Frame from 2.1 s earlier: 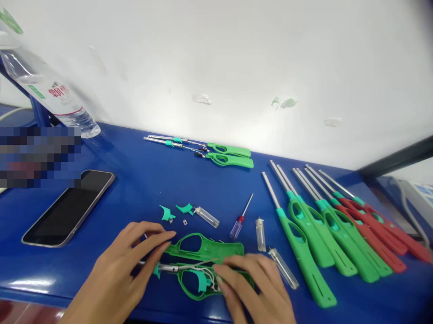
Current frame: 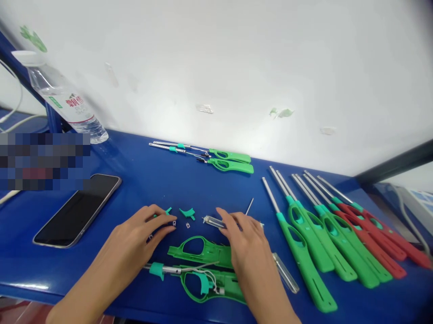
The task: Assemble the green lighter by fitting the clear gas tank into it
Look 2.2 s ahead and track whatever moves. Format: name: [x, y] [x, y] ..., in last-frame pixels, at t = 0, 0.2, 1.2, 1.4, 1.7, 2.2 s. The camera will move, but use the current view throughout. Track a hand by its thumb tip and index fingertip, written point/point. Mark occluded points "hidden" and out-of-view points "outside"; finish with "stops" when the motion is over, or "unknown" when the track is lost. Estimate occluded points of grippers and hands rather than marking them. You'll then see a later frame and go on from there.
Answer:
clear gas tank: [216, 222] [223, 225] [219, 257] [219, 257] [216, 262] [217, 252]
small metal clip: [174, 223] [177, 226] [197, 243] [197, 243] [195, 246] [199, 247]
left hand: [175, 224]/[177, 219] [175, 222]/[178, 223] [192, 238]/[192, 246] [192, 239]/[190, 250] [192, 240]/[189, 252] [190, 240]/[185, 251]
right hand: [235, 229]/[217, 211] [249, 240]/[222, 212] [215, 260]/[208, 247] [215, 261]/[207, 251] [212, 265]/[205, 253] [218, 259]/[214, 253]

